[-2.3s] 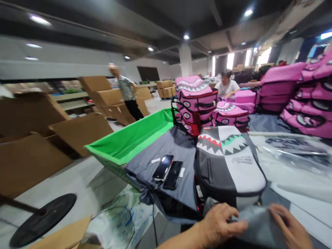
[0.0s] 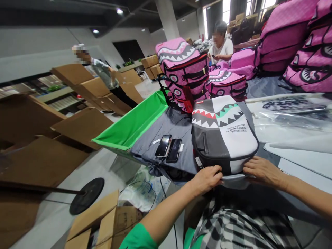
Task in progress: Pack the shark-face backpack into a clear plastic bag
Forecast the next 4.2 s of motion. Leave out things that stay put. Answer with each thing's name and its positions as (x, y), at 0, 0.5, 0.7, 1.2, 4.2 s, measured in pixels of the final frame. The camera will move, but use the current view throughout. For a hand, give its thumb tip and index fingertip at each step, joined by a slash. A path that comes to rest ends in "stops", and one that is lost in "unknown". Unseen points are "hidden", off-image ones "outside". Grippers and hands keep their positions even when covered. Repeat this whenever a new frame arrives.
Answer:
black and white shark-face backpack: (224, 137) (233, 114) (234, 112) (223, 125) (222, 136)
translucent white wrapping sheet: (234, 181) (244, 122) (241, 112) (228, 128) (227, 181)
left hand: (224, 183)/(220, 177) (227, 134)/(211, 123) (208, 104)/(212, 102) (196, 118)/(201, 122) (213, 186)/(210, 184)
right hand: (244, 173)/(248, 176) (263, 110)/(272, 111) (255, 114)/(261, 108) (242, 134)/(243, 131) (245, 172)/(244, 179)

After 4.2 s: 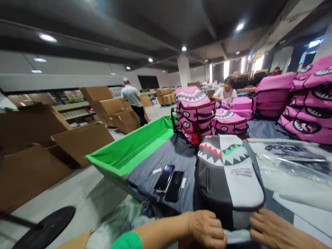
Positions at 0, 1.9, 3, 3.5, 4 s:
black and white shark-face backpack: (228, 176) (228, 176) (225, 169) (225, 171) (230, 172)
translucent white wrapping sheet: (238, 237) (241, 229) (278, 222) (280, 224) (286, 232)
left hand: (220, 242)/(217, 238) (221, 222)/(222, 216) (254, 227)/(255, 237) (252, 230)/(255, 232) (267, 248)/(260, 244)

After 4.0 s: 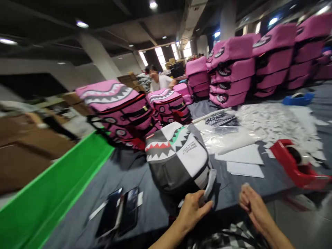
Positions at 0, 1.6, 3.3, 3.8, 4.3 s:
translucent white wrapping sheet: (209, 188) (203, 183) (155, 212) stops
left hand: (211, 202)/(208, 201) (207, 195)/(205, 181) (204, 195)/(208, 190) (201, 209)/(198, 194) (179, 190)/(182, 177)
right hand: (245, 183)/(247, 195) (212, 194)/(211, 194) (163, 191)/(145, 181) (218, 215)/(213, 196) (232, 163)/(235, 163)

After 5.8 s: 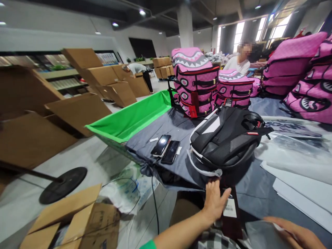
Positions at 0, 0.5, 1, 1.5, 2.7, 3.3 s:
translucent white wrapping sheet: (278, 224) (257, 218) (228, 180) (231, 183) (222, 182) (223, 182)
left hand: (229, 189)/(224, 179) (223, 179)/(224, 192) (235, 205)/(232, 191) unknown

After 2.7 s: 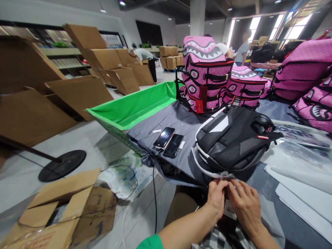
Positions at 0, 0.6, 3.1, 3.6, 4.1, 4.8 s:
piece of clear tape: hidden hidden outside (242, 191) (234, 179) hidden
right hand: (232, 188)/(228, 182) (233, 177)/(231, 177) outside (249, 189)/(248, 196) (237, 178)/(238, 182) (236, 181)/(234, 179)

